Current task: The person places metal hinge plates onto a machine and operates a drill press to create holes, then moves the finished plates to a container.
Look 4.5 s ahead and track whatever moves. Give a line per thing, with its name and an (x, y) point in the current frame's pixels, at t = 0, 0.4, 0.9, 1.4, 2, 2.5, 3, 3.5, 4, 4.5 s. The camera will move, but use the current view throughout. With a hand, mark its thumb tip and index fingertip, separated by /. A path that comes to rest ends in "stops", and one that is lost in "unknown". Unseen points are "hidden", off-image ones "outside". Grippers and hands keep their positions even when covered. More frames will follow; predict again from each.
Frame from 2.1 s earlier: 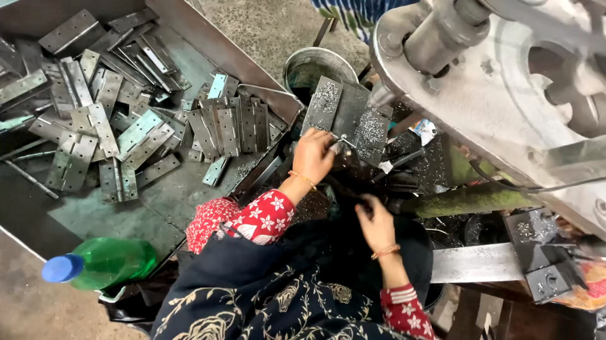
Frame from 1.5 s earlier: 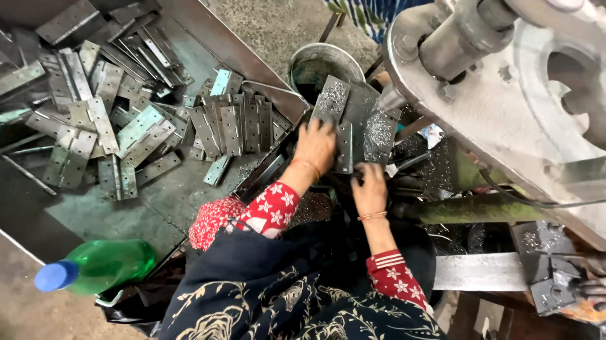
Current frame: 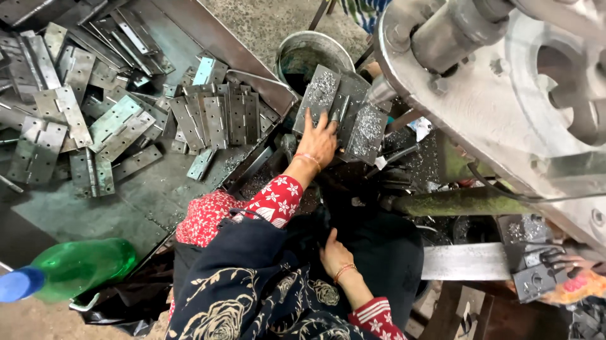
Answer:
steel hinge: (342, 117) (342, 118) (346, 116) (349, 105) (345, 97) (352, 95) (348, 91) stops
steel hinge: (189, 123) (189, 123) (189, 123) (189, 123) (189, 123) (189, 123) (189, 123) (176, 124) (191, 111) (338, 142)
left hand: (334, 142)/(329, 136) (333, 145)/(330, 139) (336, 156)/(332, 146) (338, 142)/(335, 130) (336, 130)/(330, 119) (342, 127)/(336, 118) (310, 114)/(308, 92) (196, 132)/(175, 142) (202, 123)/(178, 116) (334, 171)/(342, 159)

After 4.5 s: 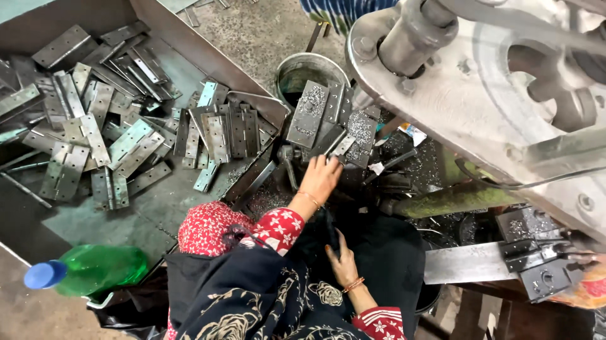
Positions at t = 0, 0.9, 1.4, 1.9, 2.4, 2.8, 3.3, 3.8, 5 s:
drill press lever with dark grip: (330, 231) (330, 224) (335, 224) (323, 228) (325, 229) (332, 225) (323, 231) (339, 221) (332, 214)
steel hinge: (333, 144) (331, 127) (332, 124) (330, 119) (339, 111) (335, 105) (339, 104) (333, 139) (337, 140)
left hand: (332, 173)/(339, 161) (319, 159)/(320, 151) (324, 150)/(321, 146) (324, 144)/(322, 139) (332, 138)/(330, 134) (327, 133)/(323, 128) (329, 132)/(328, 123) (324, 174)/(321, 169) (310, 142)/(309, 125)
right hand: (327, 246)/(335, 228) (324, 243)/(339, 230) (329, 240)/(343, 229) (319, 241)/(334, 231) (318, 243)/(334, 231) (327, 241)/(341, 232) (317, 247)/(332, 235) (333, 234)/(347, 224) (353, 163)/(357, 150)

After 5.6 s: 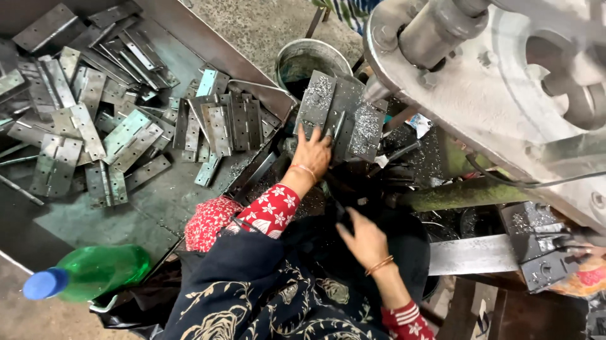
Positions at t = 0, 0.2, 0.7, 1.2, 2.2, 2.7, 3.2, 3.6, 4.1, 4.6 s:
drill press lever with dark grip: (345, 217) (338, 221) (329, 225) (323, 224) (336, 221) (325, 224) (319, 229) (330, 224) stops
steel hinge: (337, 131) (336, 128) (338, 125) (337, 113) (342, 111) (341, 104) (340, 97) (341, 91) stops
steel hinge: (218, 129) (218, 129) (218, 129) (218, 129) (218, 129) (218, 129) (218, 129) (218, 129) (204, 126) (197, 122)
left hand: (324, 159)/(325, 149) (324, 155)/(323, 146) (325, 151)/(323, 144) (326, 145)/(324, 137) (332, 146)/(330, 133) (332, 144)/(328, 132) (330, 130)/(326, 118) (294, 115)/(290, 94) (227, 143)/(203, 141) (220, 148)/(198, 141)
right hand: (339, 225)/(349, 208) (333, 236)/(347, 221) (325, 240)/(339, 225) (318, 242)/(333, 227) (333, 239)/(346, 224) (321, 241)/(335, 224) (315, 246)/(331, 228) (329, 242)/(339, 217) stops

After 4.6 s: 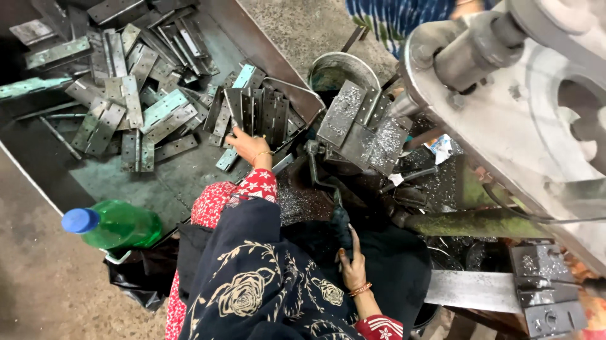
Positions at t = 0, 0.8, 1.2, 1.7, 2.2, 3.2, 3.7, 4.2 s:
steel hinge: (237, 111) (269, 98) (366, 145) (363, 149) (366, 138) (366, 133) (365, 128) (367, 123)
left hand: (253, 139)/(235, 128) (269, 113)/(248, 99) (356, 167)/(369, 156) (338, 172)/(344, 165) (346, 165)/(346, 158) (350, 160)/(349, 152) (353, 152)/(350, 148) (350, 159)/(349, 150)
right hand: (341, 249)/(352, 226) (342, 249)/(354, 227) (345, 248)/(357, 227) (340, 246)/(356, 222) (339, 244)/(356, 223) (326, 243)/(344, 230) (334, 246)/(350, 231) (329, 241)/(346, 226)

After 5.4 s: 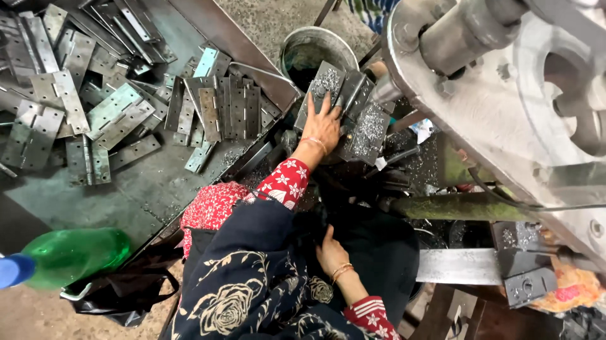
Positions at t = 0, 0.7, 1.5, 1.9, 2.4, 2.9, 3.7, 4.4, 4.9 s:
drill press lever with dark grip: (322, 225) (315, 222) (332, 224) (336, 226) (339, 222) (344, 231) (343, 210) (330, 226) (317, 228)
steel hinge: (354, 94) (354, 90) (344, 137) (342, 131) (335, 159) (370, 157) (341, 129) (345, 126) (344, 115)
left hand: (342, 127)/(337, 113) (340, 124)/(339, 112) (310, 118)/(302, 102) (326, 163)/(328, 148) (335, 167)/(336, 157) (343, 139)/(344, 133) (324, 158)/(326, 147) (330, 151)/(326, 145) (329, 146)/(326, 140)
right hand: (315, 243)/(332, 224) (310, 239)/(326, 222) (329, 243)/(343, 223) (332, 245)/(347, 225) (333, 237)/(352, 217) (383, 174)/(386, 169) (343, 220)/(355, 203) (323, 245)/(338, 233) (313, 243)/(328, 230)

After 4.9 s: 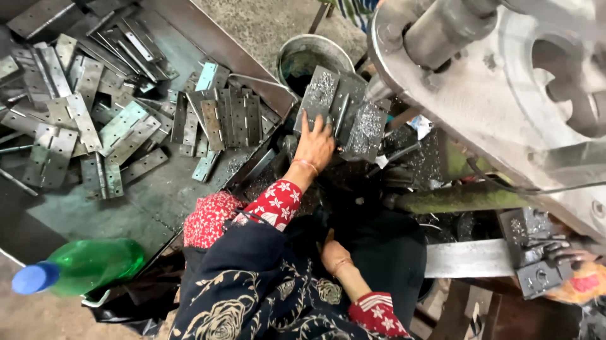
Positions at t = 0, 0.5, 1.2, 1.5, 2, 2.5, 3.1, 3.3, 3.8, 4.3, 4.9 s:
drill press lever with dark grip: (323, 229) (326, 230) (320, 231) (327, 229) (330, 224) (333, 224) (333, 228) (335, 230) (333, 227) stops
steel hinge: (342, 116) (353, 108) (345, 98) (348, 98) (352, 94) stops
steel hinge: (239, 118) (239, 118) (239, 118) (239, 118) (235, 114) (240, 109) (320, 118) (341, 138) (335, 139) (342, 125) (340, 116)
left hand: (329, 146)/(326, 141) (340, 134)/(337, 131) (333, 133)/(330, 124) (330, 131)/(332, 116) (254, 140)/(239, 128) (256, 133)/(242, 121) (318, 145)/(320, 130) (332, 174)/(335, 161) (324, 176)/(326, 166) (322, 154)/(326, 146) (326, 148)/(324, 141)
right hand: (319, 243)/(333, 230) (320, 244)/(337, 230) (313, 245)/(330, 230) (322, 246)/(335, 230) (332, 244)/(337, 223) (335, 243)/(341, 222) (332, 245)/(338, 224) (333, 244)/(340, 224) (328, 245)/(342, 223) (333, 239)/(347, 223) (328, 238)/(343, 225)

